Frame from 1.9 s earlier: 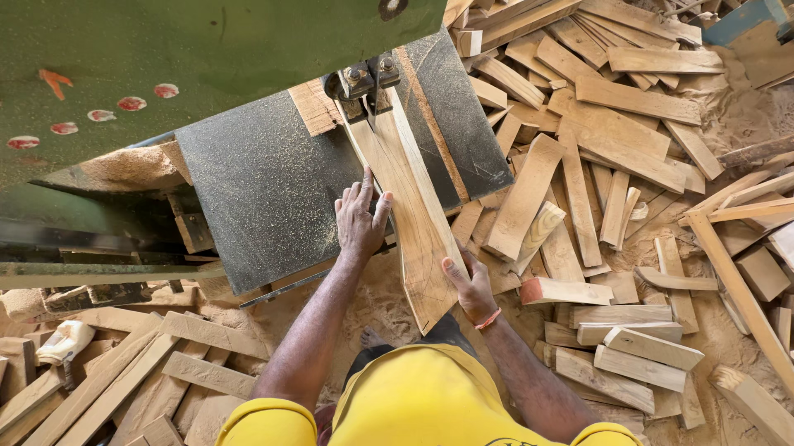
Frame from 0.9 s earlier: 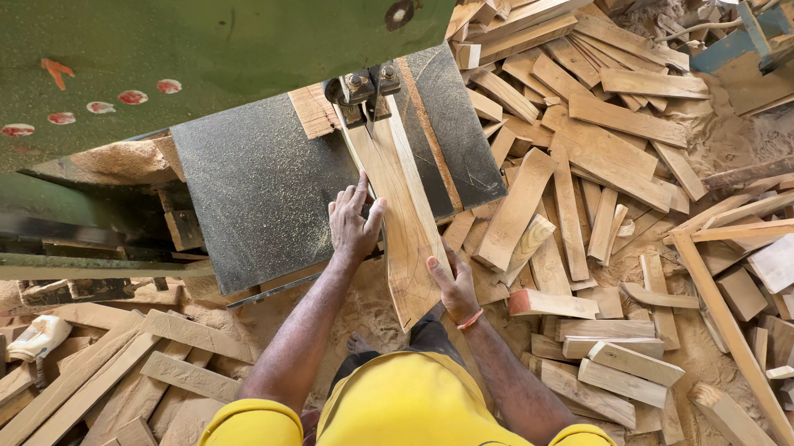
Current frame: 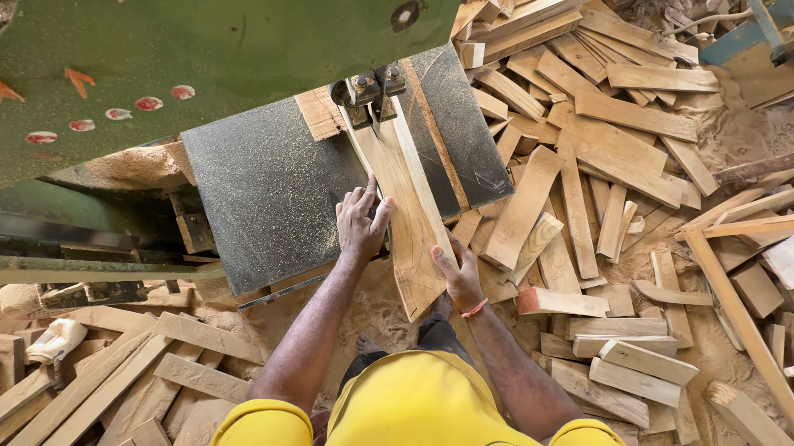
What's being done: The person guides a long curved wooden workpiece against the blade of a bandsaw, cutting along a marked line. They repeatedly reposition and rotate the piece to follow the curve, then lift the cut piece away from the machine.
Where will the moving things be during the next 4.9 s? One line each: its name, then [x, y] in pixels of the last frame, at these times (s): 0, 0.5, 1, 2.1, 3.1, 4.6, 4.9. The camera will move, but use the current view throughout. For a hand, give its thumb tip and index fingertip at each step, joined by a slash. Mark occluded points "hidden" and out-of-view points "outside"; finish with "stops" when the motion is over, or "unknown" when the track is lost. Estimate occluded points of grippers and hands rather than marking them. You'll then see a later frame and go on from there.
long curved wooden workpiece: [399, 198] [398, 196] [404, 177] [406, 168] [400, 171] [397, 154] [397, 149]
left hand: [390, 201]/[370, 176] [388, 196]/[369, 173] [394, 183]/[376, 163] [395, 180]/[379, 161] [396, 225]/[383, 203] [426, 252]/[378, 208] [429, 247]/[378, 204]
right hand: [435, 249]/[435, 229] [434, 245]/[434, 224] [439, 231]/[436, 212] [437, 216]/[433, 196] [430, 211]/[434, 200] [435, 185]/[434, 169] [435, 178]/[433, 163]

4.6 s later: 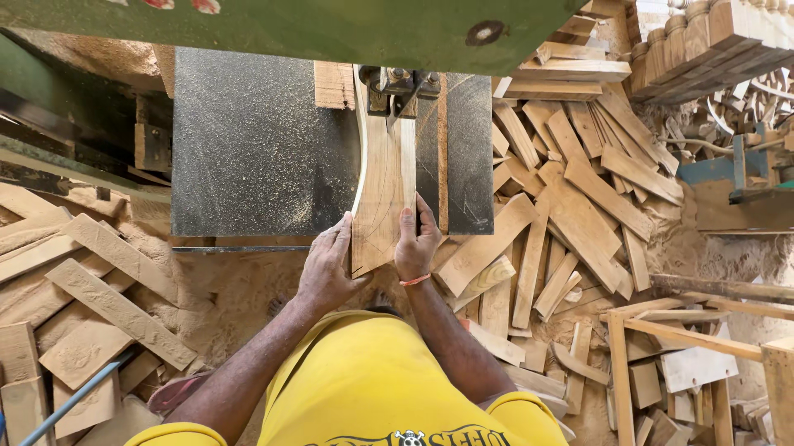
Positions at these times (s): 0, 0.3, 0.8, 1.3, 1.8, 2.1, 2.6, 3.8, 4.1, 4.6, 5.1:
long curved wooden workpiece: [382, 167] [384, 162] [384, 161] [380, 161] [380, 164] [379, 161] [380, 155] [381, 152] stops
left hand: [375, 273]/[344, 213] [380, 268]/[346, 209] [380, 261]/[346, 203] [378, 253]/[347, 200] [379, 250]/[346, 198] [379, 245]/[345, 194] [383, 239]/[345, 190] [385, 232]/[348, 184] [387, 237]/[351, 188] [389, 229]/[351, 180] [391, 222]/[354, 174]
right hand: [408, 211]/[413, 195] [410, 204]/[413, 188] [409, 198]/[412, 183] [410, 192]/[411, 178] [411, 189]/[410, 178] [411, 184]/[409, 174] [412, 176]/[408, 167] [413, 168]/[410, 160] [415, 173]/[413, 165] [416, 161]/[414, 153] [418, 153]/[415, 144]

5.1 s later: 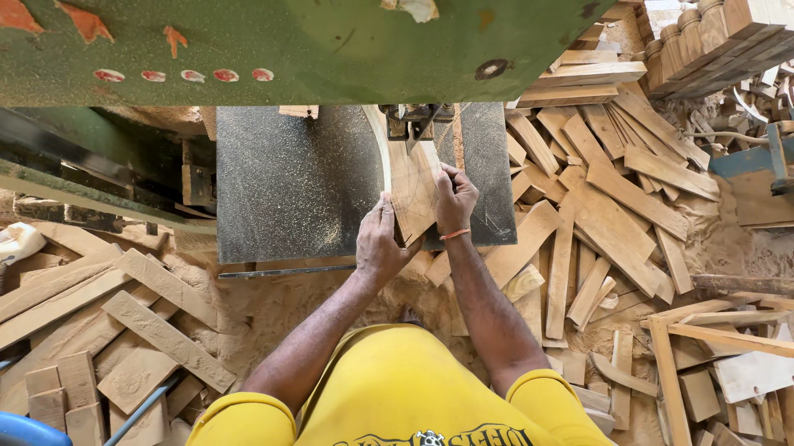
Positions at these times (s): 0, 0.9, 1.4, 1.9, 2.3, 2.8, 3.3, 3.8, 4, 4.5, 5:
left hand: [420, 237]/[382, 194] [422, 226]/[381, 183] [422, 221]/[381, 178] [425, 215]/[381, 174] [423, 210]/[381, 171] [425, 207]/[381, 167] [421, 221]/[381, 181] [420, 210]/[380, 172] [420, 207]/[380, 169] [423, 202]/[379, 164] [424, 200]/[378, 163]
right hand: [442, 169]/[439, 161] [441, 157]/[437, 149] [441, 149]/[437, 141] [440, 144]/[435, 136] [440, 139]/[435, 131] [439, 132]/[434, 124] [436, 150]/[432, 145] [435, 137]/[429, 132] [434, 132]/[429, 128] [431, 125]/[427, 125] [430, 126]/[425, 127]

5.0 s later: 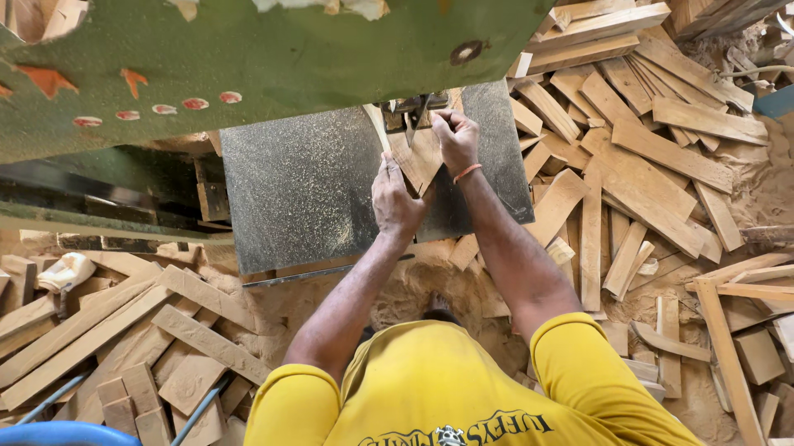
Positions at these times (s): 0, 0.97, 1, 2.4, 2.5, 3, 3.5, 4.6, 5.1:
long curved wooden workpiece: [412, 154] [413, 150] [413, 148] [409, 144] [408, 145] [406, 145] [404, 144] [401, 142] [396, 140]
left hand: [435, 186]/[383, 154] [436, 202]/[392, 157] [436, 200]/[392, 156] [442, 192]/[389, 152] [442, 192]/[388, 152] [441, 185]/[387, 147] [446, 190]/[389, 153] [448, 188]/[392, 155] [441, 176]/[387, 144]
right hand: [431, 109]/[426, 110] [431, 107]/[427, 111] [430, 106]/[426, 112] [429, 103]/[428, 114] [430, 103]/[429, 113] [432, 103]/[424, 103] [427, 104]/[420, 107] [427, 102]/[418, 106] [410, 88]/[423, 102]

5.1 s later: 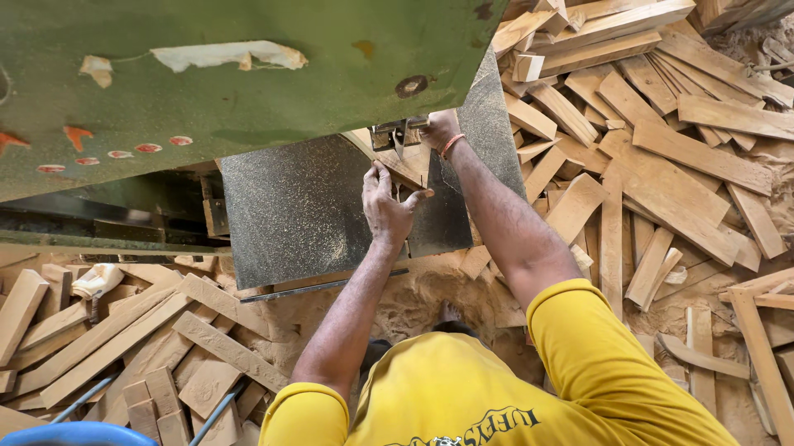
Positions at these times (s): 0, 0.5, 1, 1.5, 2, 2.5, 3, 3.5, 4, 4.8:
long curved wooden workpiece: [385, 157] [378, 152] [389, 156] [385, 140] [332, 137] [277, 191] [248, 239] [281, 310] [276, 272] [284, 269]
wide wooden offcut with concave edge: hidden hidden [417, 147] [417, 138] [433, 119] [484, 134] [473, 151] [483, 173] stops
left hand: [431, 193]/[377, 161] [348, 116]/[344, 131] [365, 102]/[345, 101] [366, 95]/[328, 90] [347, 132]/[319, 131] [312, 249]/[285, 231] [256, 351]/[235, 315] [222, 408]/[216, 369] [274, 299]/[254, 269] [286, 298]/[265, 266]
right hand: [398, 105]/[411, 118] [404, 96]/[405, 97] [427, 71]/[412, 73] [433, 36]/[416, 46] [406, 15]/[404, 24] [482, 154]/[492, 142] [446, 245]/[475, 223] [321, 268]/[288, 251] [297, 266]/[297, 224] [316, 246]/[305, 218]

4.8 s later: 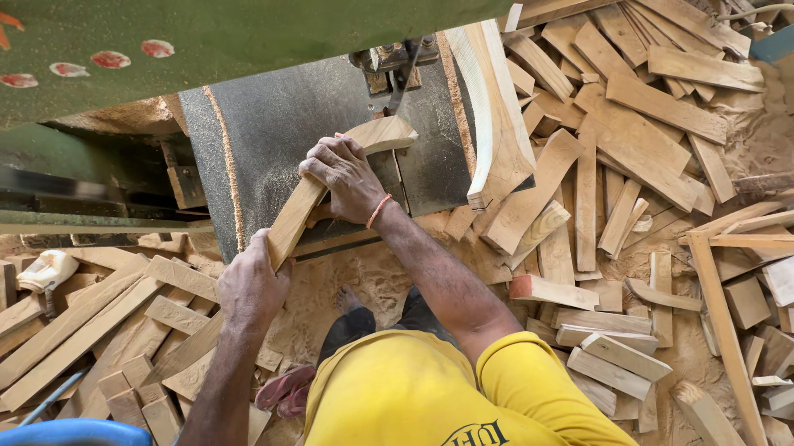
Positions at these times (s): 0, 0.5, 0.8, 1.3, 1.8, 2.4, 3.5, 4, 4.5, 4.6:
long curved wooden workpiece: [285, 229] [288, 225] [289, 225] [286, 219] [286, 213] [287, 213] [289, 223] [317, 285] [394, 277] [391, 258]
left hand: [290, 261]/[263, 228] [294, 259]/[264, 229] [294, 256]/[264, 225] [291, 255]/[262, 223] [289, 249]/[262, 216] [294, 245]/[263, 215] [291, 257]/[273, 242] [342, 301]/[348, 291] [376, 287]/[355, 253] [376, 274]/[324, 243]
right hand: [317, 203]/[304, 172] [313, 210]/[303, 168] [315, 201]/[303, 166] [310, 208]/[302, 164] [307, 209]/[299, 159] [309, 204]/[302, 155] [309, 209]/[302, 166] [424, 344]/[399, 287] [452, 353]/[449, 302] [440, 336]/[438, 287]

